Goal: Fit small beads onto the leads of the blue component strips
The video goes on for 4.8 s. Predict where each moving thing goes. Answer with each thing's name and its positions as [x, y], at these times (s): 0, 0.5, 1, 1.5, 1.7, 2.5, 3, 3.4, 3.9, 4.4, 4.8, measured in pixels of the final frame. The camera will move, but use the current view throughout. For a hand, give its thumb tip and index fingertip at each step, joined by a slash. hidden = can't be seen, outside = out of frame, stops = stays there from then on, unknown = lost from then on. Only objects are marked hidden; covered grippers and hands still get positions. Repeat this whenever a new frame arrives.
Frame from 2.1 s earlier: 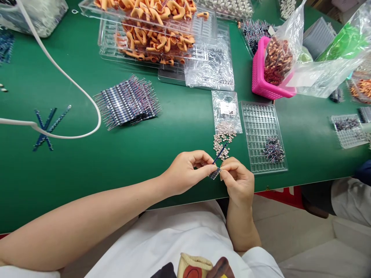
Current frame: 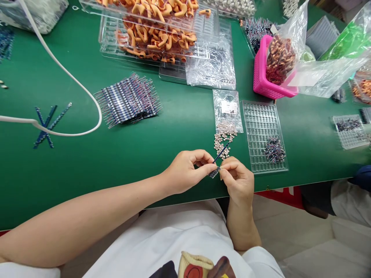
small thin dark component: hidden hidden hidden hidden hidden hidden hidden [226, 173] [279, 141] hidden hidden
left hand: [217, 166]/[213, 169] [215, 167]/[212, 173] [215, 169]/[210, 176] [215, 170]/[212, 178] [215, 170]/[213, 178] [215, 167]/[216, 168] [216, 166]/[215, 170] [217, 171]/[215, 177] [217, 162]/[214, 166] stops
right hand: [221, 168]/[222, 173] [219, 172]/[218, 171] [217, 174]/[218, 172] [217, 174]/[217, 173] [217, 173]/[218, 173] [221, 167]/[220, 167] [223, 168]/[220, 168] [236, 172]/[233, 173] [289, 143]/[284, 142] [230, 165]/[225, 161] [228, 164]/[222, 161]

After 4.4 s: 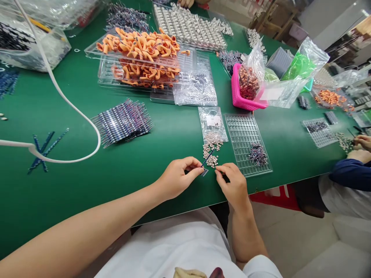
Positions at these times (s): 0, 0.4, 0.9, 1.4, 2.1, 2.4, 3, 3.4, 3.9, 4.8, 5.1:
blue component strip: [205, 167] [204, 167] [206, 172] [207, 172] [206, 172] [207, 171] [206, 171] [206, 171] [206, 171] [212, 185] [213, 185]
left hand: [204, 169]/[202, 173] [203, 169]/[202, 173] [205, 174]/[204, 178] [207, 177]/[205, 178] [210, 174]/[204, 177] [209, 176]/[204, 177] [210, 173]/[203, 176] [209, 172]/[203, 175] [207, 173]/[204, 175] [204, 183]/[212, 185] [205, 183]/[212, 184]

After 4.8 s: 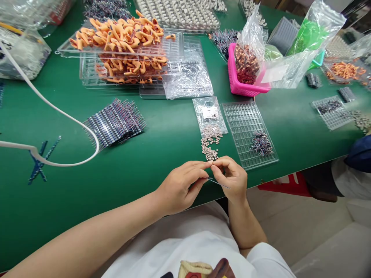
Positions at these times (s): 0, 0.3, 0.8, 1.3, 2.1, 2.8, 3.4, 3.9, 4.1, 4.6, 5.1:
blue component strip: [212, 181] [213, 181] [203, 164] [204, 163] [204, 164] [204, 164] [204, 165] stops
left hand: [203, 180]/[212, 181] [204, 180]/[211, 180] [202, 167]/[201, 168] [203, 167]/[201, 169] [203, 167]/[202, 169] [203, 167]/[202, 169] [202, 168]/[202, 170] [204, 170]/[201, 173] stops
right hand: [214, 166]/[213, 168] [214, 166]/[214, 167] [216, 166]/[215, 168] [211, 170]/[210, 172] [210, 169]/[209, 171] [210, 170]/[209, 171] [210, 169]/[209, 171] [210, 173]/[209, 174] stops

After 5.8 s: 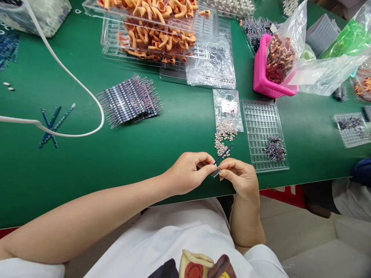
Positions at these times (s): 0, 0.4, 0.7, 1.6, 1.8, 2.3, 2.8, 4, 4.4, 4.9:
blue component strip: [217, 165] [217, 167] [216, 168] [217, 161] [217, 163] [219, 165] [222, 178] [217, 156] [217, 156] [220, 162]
left hand: [217, 167]/[214, 172] [216, 168]/[214, 175] [216, 169]/[214, 175] [217, 162]/[214, 167] [216, 164]/[216, 167] [215, 164]/[214, 169] [218, 177]/[218, 182] [216, 158]/[212, 161] [216, 160]/[213, 162] [220, 167]/[217, 168]
right hand: [219, 171]/[219, 170] [219, 172]/[218, 171] [218, 172]/[218, 173] [220, 167]/[219, 166] [221, 165]/[219, 165] [223, 167]/[221, 167] [226, 177]/[222, 177] [228, 162]/[224, 159] [226, 159]/[222, 158] [227, 164]/[224, 167]

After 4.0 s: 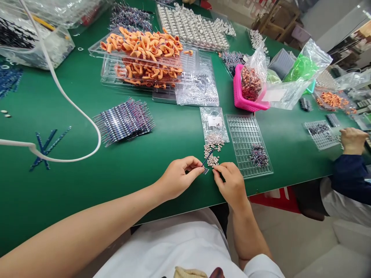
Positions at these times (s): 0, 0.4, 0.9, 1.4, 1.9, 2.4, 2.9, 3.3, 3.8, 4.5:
blue component strip: [206, 165] [206, 166] [208, 171] [208, 172] [206, 168] [207, 169] [208, 171] [213, 179] [216, 191] [211, 177]
left hand: [205, 168]/[202, 171] [205, 169]/[203, 171] [208, 175]/[206, 177] [212, 175]/[205, 178] [210, 172]/[202, 174] [211, 173]/[203, 174] [208, 175]/[206, 176] [206, 179]/[209, 181] [204, 184]/[211, 185] [209, 181]/[207, 183]
right hand: [217, 170]/[213, 168] [216, 169]/[212, 168] [215, 173]/[213, 175] [215, 172]/[215, 170] [214, 173]/[213, 170] [214, 172]/[214, 171] [214, 174]/[214, 172] [213, 173]/[214, 176] [215, 171]/[215, 173] [218, 171]/[216, 170]

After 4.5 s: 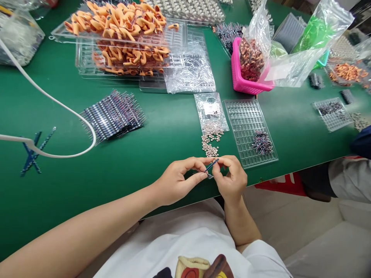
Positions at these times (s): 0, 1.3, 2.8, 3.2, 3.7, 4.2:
blue component strip: [209, 170] [206, 164] [205, 164] stops
left hand: [207, 174]/[205, 177] [209, 169]/[202, 171] [206, 169]/[202, 169] [206, 166]/[201, 166] stops

